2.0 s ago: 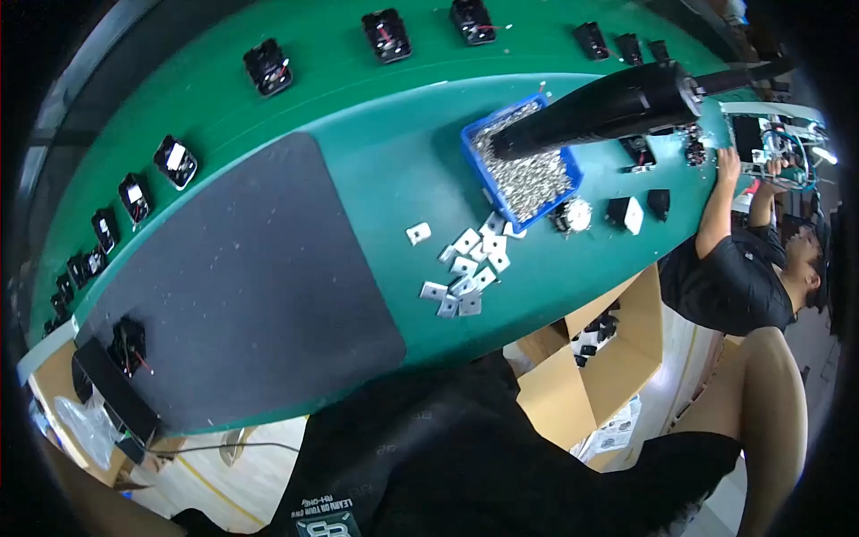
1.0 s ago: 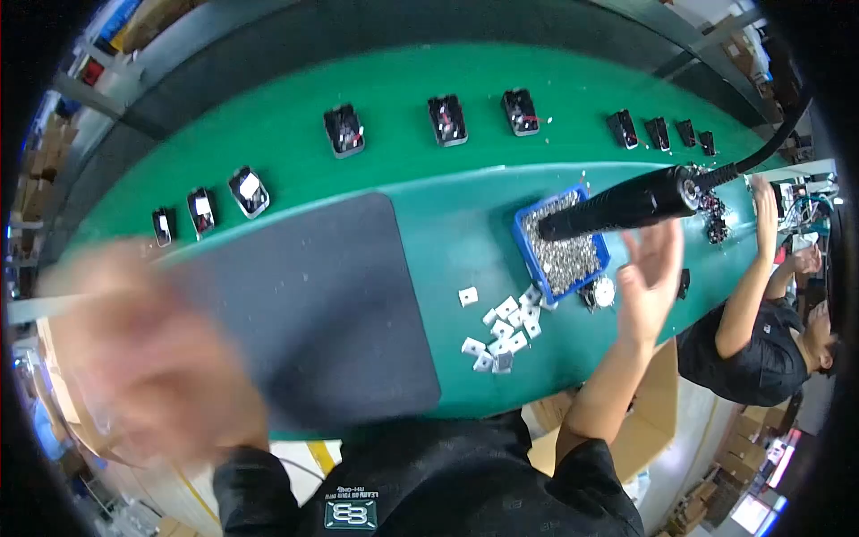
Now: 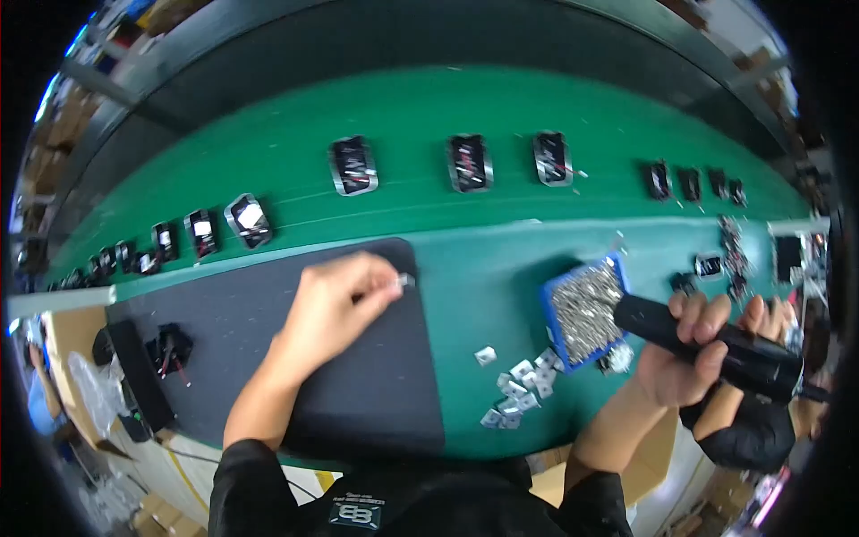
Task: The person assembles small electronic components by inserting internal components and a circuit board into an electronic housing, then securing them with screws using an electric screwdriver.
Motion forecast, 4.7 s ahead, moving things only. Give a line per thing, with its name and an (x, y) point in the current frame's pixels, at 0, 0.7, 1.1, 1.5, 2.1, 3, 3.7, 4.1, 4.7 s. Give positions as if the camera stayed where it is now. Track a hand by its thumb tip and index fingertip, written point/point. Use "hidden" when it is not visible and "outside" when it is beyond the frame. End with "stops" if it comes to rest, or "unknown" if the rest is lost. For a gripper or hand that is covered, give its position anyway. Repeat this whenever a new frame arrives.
black electric screwdriver: (709, 346) (702, 359) (700, 392) (699, 395) (701, 394) (697, 426) (681, 454) (688, 457) (690, 450)
black electronic housing: (353, 165) (347, 162) (429, 291) (444, 306) (446, 303) (472, 312) stops
small square metal plate: (404, 281) (344, 155) (425, 280) (444, 308) (444, 299) (471, 307) stops
left hand: (398, 291)/(391, 283) (343, 160)/(337, 141) (418, 281)/(411, 259) (436, 311)/(428, 302) (438, 305)/(432, 277) (523, 381)/(549, 326) (545, 408)/(557, 383) (539, 394)/(559, 387) (544, 397)/(569, 381)
right hand: (720, 364)/(762, 295) (704, 375)/(749, 304) (708, 412)/(756, 336) (705, 410)/(754, 332) (708, 432)/(763, 337) (708, 478)/(769, 412) (683, 519)/(750, 465) outside/(758, 470) (685, 522)/(755, 459)

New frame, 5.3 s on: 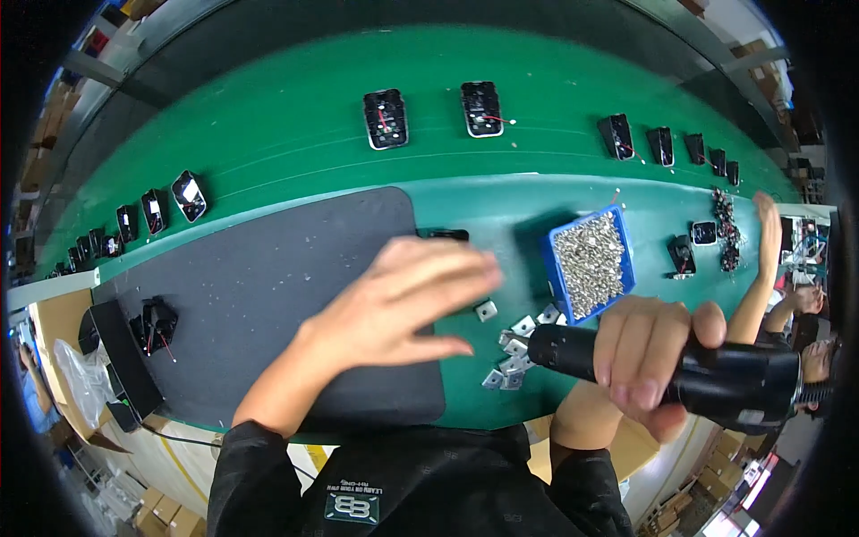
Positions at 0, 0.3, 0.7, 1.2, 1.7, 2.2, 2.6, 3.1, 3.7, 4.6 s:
black electric screwdriver: (667, 369) (598, 277) (582, 263) (572, 266) (715, 317) (713, 284) (731, 317) (728, 306) (725, 314) (725, 321)
black electronic housing: (444, 236) (451, 258) (456, 254) (460, 252) (372, 175) (270, 150) stops
small square metal plate: (438, 249) (440, 247) (441, 241) (444, 236) (369, 162) (308, 141) stops
small square metal plate: hidden hidden hidden hidden hidden hidden hidden (566, 301) (344, 115) (337, 117)
left hand: (461, 346)/(493, 270) (448, 300)/(453, 222) (462, 293)/(458, 223) (464, 293)/(464, 223) (370, 211)/(348, 147) (459, 301)/(459, 279) (534, 332)/(531, 319) (542, 303)/(550, 286) (336, 123)/(326, 118) (332, 126)/(323, 121)
right hand: (657, 439)/(713, 327) (598, 303)/(631, 228) (591, 278)/(626, 217) (553, 284)/(598, 250) (762, 359)/(792, 292) (718, 272)/(744, 241) (740, 318)/(769, 279) (744, 314)/(764, 273) (743, 324)/(755, 288) (739, 331)/(754, 296)

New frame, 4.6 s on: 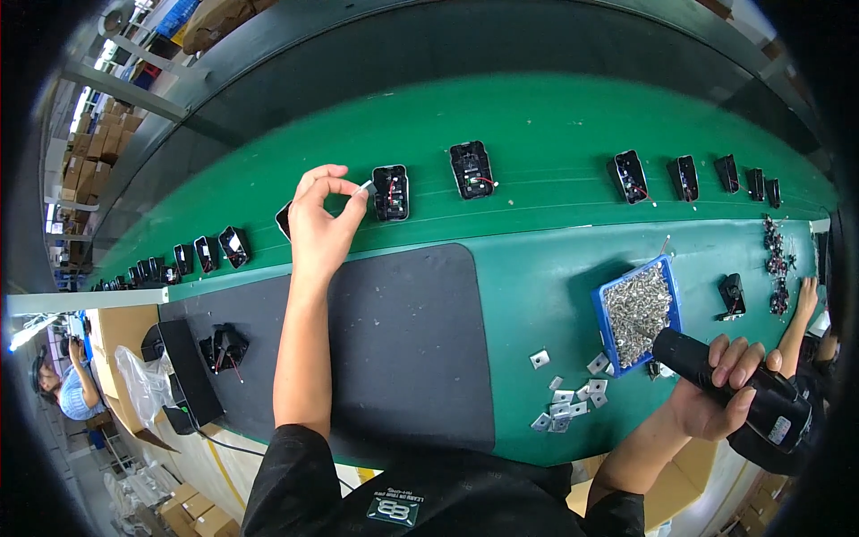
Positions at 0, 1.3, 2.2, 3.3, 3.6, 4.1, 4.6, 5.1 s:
black electric screwdriver: (733, 385) (731, 412) (701, 461) (674, 391) (657, 376) (644, 378) (629, 395) (633, 388)
black electronic housing: (391, 192) (516, 335) (529, 337) (540, 332) (544, 333) (544, 332) (545, 330) (551, 329)
small square metal plate: (366, 187) (513, 327) (528, 332) (538, 328) (541, 327) (542, 325) (543, 321) (550, 318)
left hand: (363, 195)/(354, 190) (504, 329)/(513, 301) (571, 409)/(580, 388) (526, 369)/(525, 350) (531, 373)/(525, 359) (534, 372)/(537, 336) (541, 363)/(547, 299) (549, 360)/(555, 294)
right hand: (744, 399)/(770, 355) (746, 449)/(782, 389) (713, 511)/(762, 454) (678, 432)/(715, 369) (656, 402)/(692, 342) (630, 407)/(674, 350) (593, 416)/(644, 391) (598, 401)/(644, 375)

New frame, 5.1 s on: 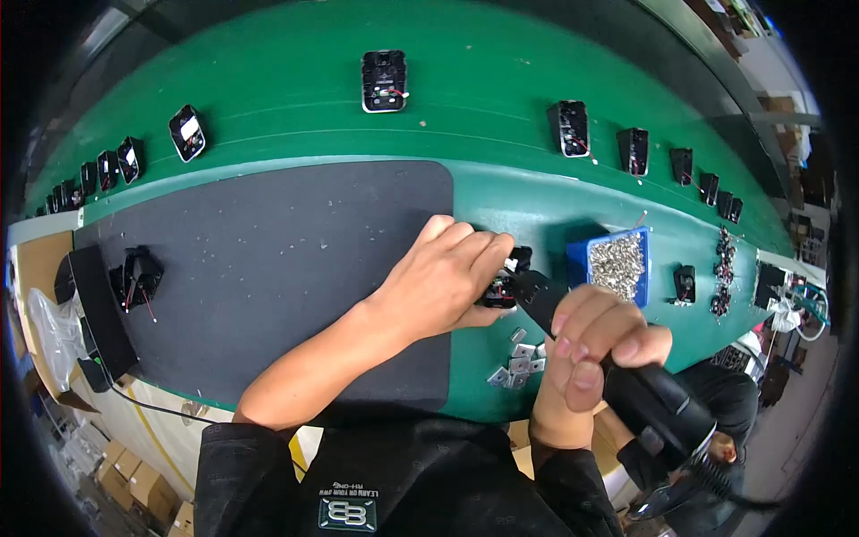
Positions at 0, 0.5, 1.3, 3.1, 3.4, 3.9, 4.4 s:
black electric screwdriver: (615, 362) (704, 345) (711, 375) (711, 385) (716, 406) (707, 424) (701, 416)
black electronic housing: (503, 278) (481, 124) (425, 119) stops
black electronic housing: (384, 81) (384, 81) (384, 81) (495, 286) (551, 290) stops
small square metal plate: (509, 264) (487, 119) (445, 118) stops
small square metal plate: hidden hidden hidden (499, 274) (543, 291) stops
left hand: (492, 314)/(510, 240) (472, 153)/(474, 86) (510, 372)/(529, 352) (447, 236)/(452, 207) (515, 293)/(532, 259) (560, 348)/(580, 329) (548, 347)/(567, 329)
right hand: (572, 372)/(627, 349) (717, 348)/(748, 323) (723, 378)/(758, 352) (726, 406)/(749, 373) (729, 446)/(758, 400) (712, 464)/(750, 421) (705, 463)/(745, 414)

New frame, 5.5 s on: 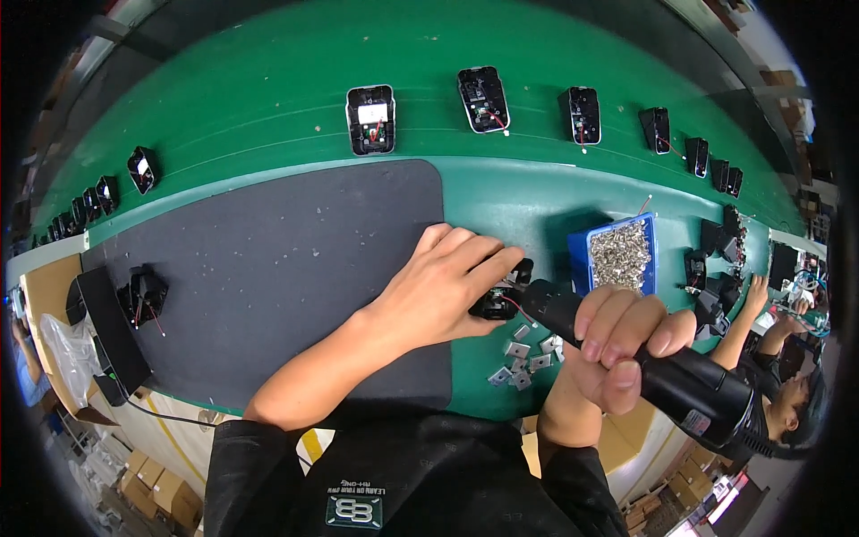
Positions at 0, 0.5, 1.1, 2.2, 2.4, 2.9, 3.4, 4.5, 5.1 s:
black electric screwdriver: (640, 356) (616, 381) (713, 343) (722, 369) (724, 366) (719, 352) (726, 372) (720, 407) (727, 421)
black electronic housing: (502, 287) (496, 289) (263, 142) stops
black electronic housing: (483, 99) (483, 99) (483, 99) (483, 99) (483, 99) (483, 99) (467, 207) (496, 277) (496, 277)
small square metal plate: (509, 277) (501, 278) (265, 136) stops
small square metal plate: hidden hidden (533, 362) (518, 353) (521, 296) (440, 92) (483, 199) hidden (493, 271)
left hand: (493, 321)/(518, 253) (488, 315)/(515, 248) (264, 169)/(229, 102) (495, 353)/(502, 341) (487, 294)/(489, 288) (414, 98)/(406, 87) (457, 197)/(461, 171) (608, 277)/(607, 273) (601, 323)/(600, 312)
right hand: (620, 379)/(664, 341) (591, 405)/(643, 360) (722, 338)/(753, 310) (735, 402)/(763, 367) (734, 396)/(764, 356) (725, 376)/(755, 339) (733, 406)/(764, 366) (722, 425)/(754, 396) (727, 462)/(763, 427)

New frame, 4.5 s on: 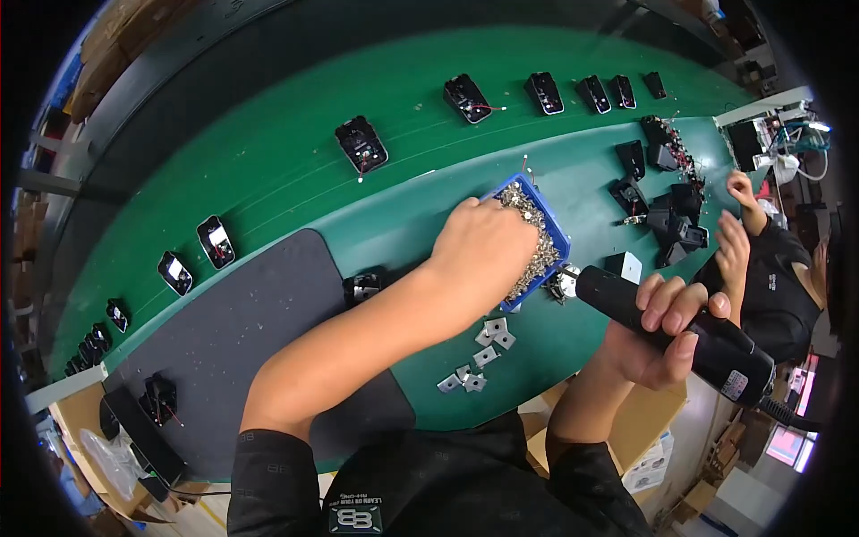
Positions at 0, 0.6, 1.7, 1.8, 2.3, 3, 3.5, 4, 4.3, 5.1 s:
black electric screwdriver: (675, 330) (678, 346) (586, 403) (586, 405) (591, 410) (460, 312) (441, 314) (625, 326) (621, 246) (665, 292)
black electronic housing: (365, 287) (365, 287) (365, 287) (365, 287) (365, 287) (383, 299) (380, 298) (343, 301) (248, 218) (245, 218)
black electronic housing: (361, 144) (361, 144) (361, 144) (361, 144) (361, 144) (361, 144) (361, 144) (361, 144) (361, 144) (383, 261)
small square metal plate: hidden (366, 295) (366, 295) (366, 295) (366, 295) (386, 289) (382, 291) (341, 292) (245, 212) (245, 214)
left hand: (506, 253)/(505, 250) (497, 300)/(491, 291) (422, 384)/(410, 375) (422, 384)/(411, 377) (429, 397)/(425, 367) (401, 328)/(391, 262) (403, 329)/(393, 263) (363, 323)/(336, 254) (266, 241)/(232, 185) (388, 287)/(383, 215)
right hand: (687, 350)/(722, 296) (702, 394)/(740, 330) (636, 481)/(693, 402) (631, 488)/(688, 415) (626, 501)/(671, 458) (457, 340)/(488, 271) (414, 352)/(457, 302) (641, 359)/(691, 289) (613, 239)/(647, 191) (697, 314)/(722, 252)

